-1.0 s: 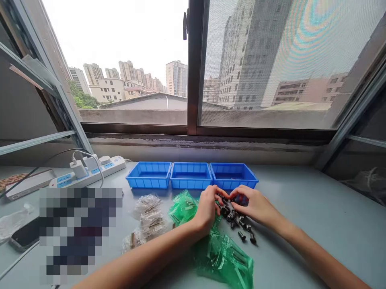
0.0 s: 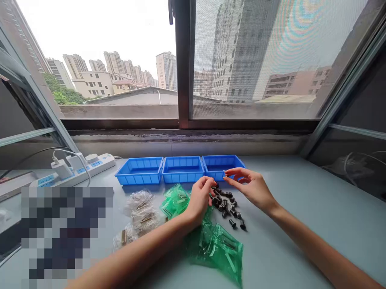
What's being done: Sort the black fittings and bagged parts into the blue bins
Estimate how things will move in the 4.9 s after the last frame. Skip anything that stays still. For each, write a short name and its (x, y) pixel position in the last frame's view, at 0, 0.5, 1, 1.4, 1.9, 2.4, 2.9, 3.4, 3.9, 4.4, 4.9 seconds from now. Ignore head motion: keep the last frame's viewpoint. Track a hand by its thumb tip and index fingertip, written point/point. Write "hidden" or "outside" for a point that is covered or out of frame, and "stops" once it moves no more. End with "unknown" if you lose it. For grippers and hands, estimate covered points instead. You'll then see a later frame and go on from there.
small black fitting: (225, 175) (221, 180) (218, 180) (218, 180) (218, 180) (218, 181) (219, 180) (218, 174) (216, 169) stops
left hand: (215, 178)/(215, 187) (224, 179)/(221, 186) (221, 177)/(217, 187) (220, 176)/(218, 186) (220, 176)/(218, 185) (221, 177)/(217, 185) (222, 177)/(218, 183) (224, 176)/(220, 187) (222, 178)/(221, 187) (226, 186)/(225, 189) (227, 188)/(225, 192)
right hand: (223, 177)/(223, 176) (220, 182)/(221, 178) (221, 184)/(218, 181) (221, 183)/(217, 176) (219, 182)/(217, 179) (219, 183)/(218, 183) (219, 183)/(219, 181) (229, 171)/(231, 168) (227, 192)/(226, 189) (228, 195)/(225, 192) (224, 195)/(220, 188)

